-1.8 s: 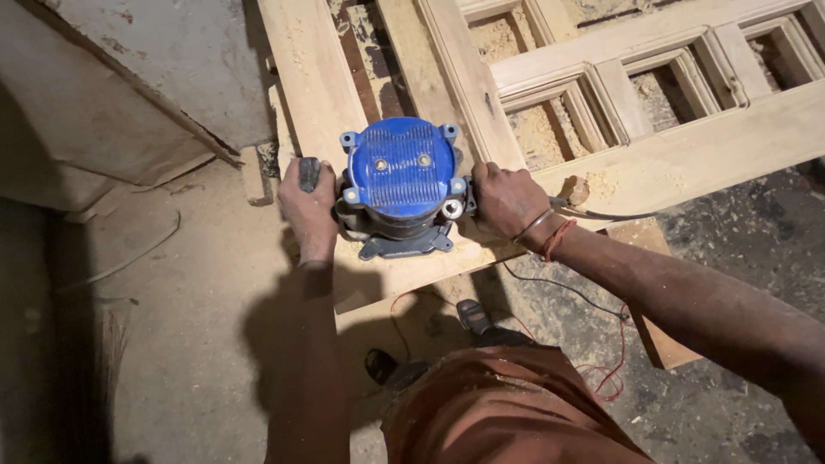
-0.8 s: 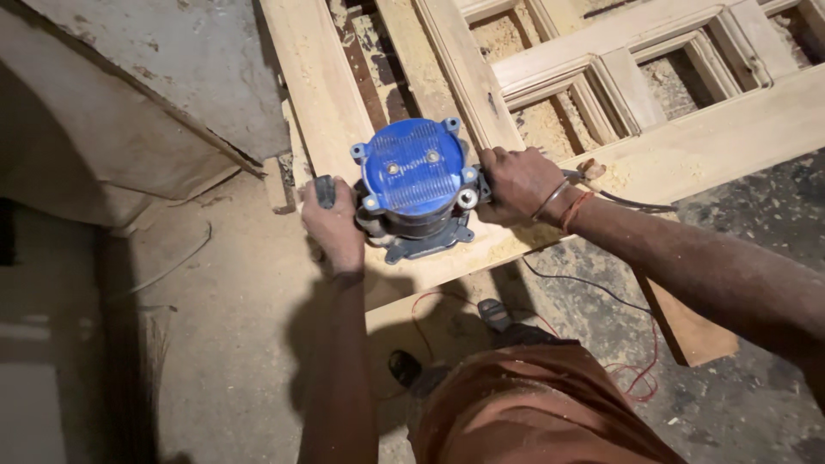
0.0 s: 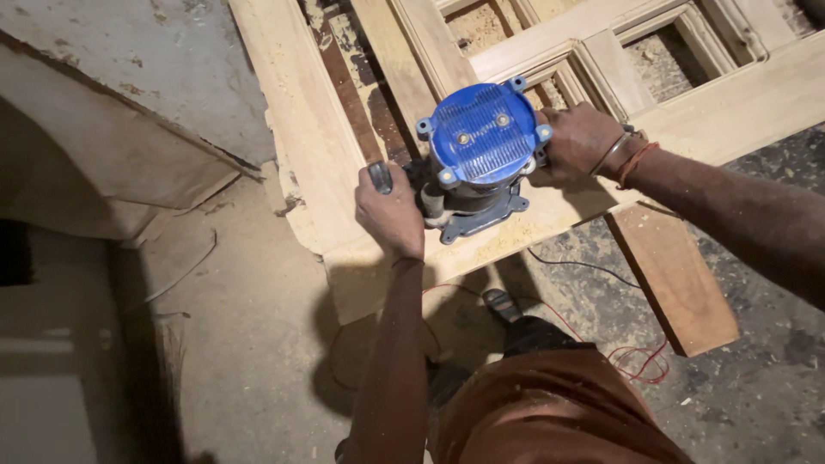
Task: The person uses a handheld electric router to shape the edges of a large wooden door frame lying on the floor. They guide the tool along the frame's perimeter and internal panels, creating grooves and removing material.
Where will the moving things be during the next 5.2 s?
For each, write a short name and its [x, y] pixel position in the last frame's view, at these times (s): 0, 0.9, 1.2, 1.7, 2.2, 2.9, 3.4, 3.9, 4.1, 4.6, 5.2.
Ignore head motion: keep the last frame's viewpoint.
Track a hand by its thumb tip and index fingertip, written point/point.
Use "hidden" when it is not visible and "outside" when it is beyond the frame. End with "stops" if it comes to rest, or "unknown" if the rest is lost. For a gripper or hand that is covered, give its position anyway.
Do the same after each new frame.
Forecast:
blue electric router: [480, 153] [495, 151] [459, 170] [410, 191] [388, 206] [366, 233] [361, 231] [358, 228] stops
left hand: [391, 164]/[385, 172] [402, 160]/[390, 162] [381, 171]/[378, 182] [339, 191]/[343, 204] [315, 202]/[321, 213] [296, 226]/[300, 230] [296, 222]/[296, 221] stops
right hand: [527, 178]/[537, 121] [540, 177]/[554, 133] [519, 184]/[540, 147] [484, 201]/[498, 158] [467, 216]/[481, 170] [460, 240]/[467, 186] [464, 229]/[468, 184] [468, 222]/[463, 178] [473, 212]/[466, 181] [469, 211]/[463, 180] [466, 214]/[464, 180]

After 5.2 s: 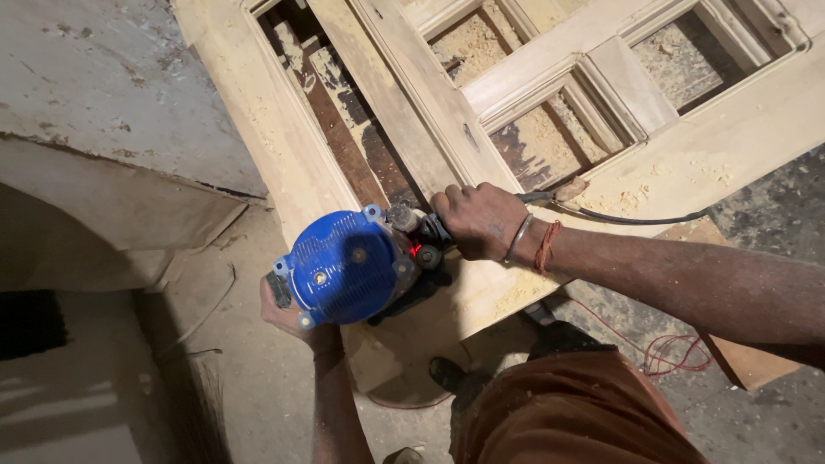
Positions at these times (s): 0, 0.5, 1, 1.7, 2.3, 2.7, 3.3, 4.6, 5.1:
blue electric router: [356, 266] [358, 263] [355, 260] [349, 253] [338, 245] [329, 242] [313, 236] [288, 226] [295, 227]
left hand: [299, 269]/[298, 268] [300, 265]/[299, 267] [312, 263]/[298, 266] [312, 257]/[292, 256] [292, 247]/[275, 245] [291, 255]/[271, 246] [279, 250]/[256, 240] [246, 231]/[224, 229] [260, 236]/[235, 239]
right hand: [463, 236]/[457, 204] [458, 244]/[454, 203] [464, 241]/[454, 200] [448, 227]/[447, 196] [440, 221]/[438, 189] [436, 222]/[435, 187] [428, 209]/[423, 182] [406, 218]/[401, 170] [410, 224]/[408, 174]

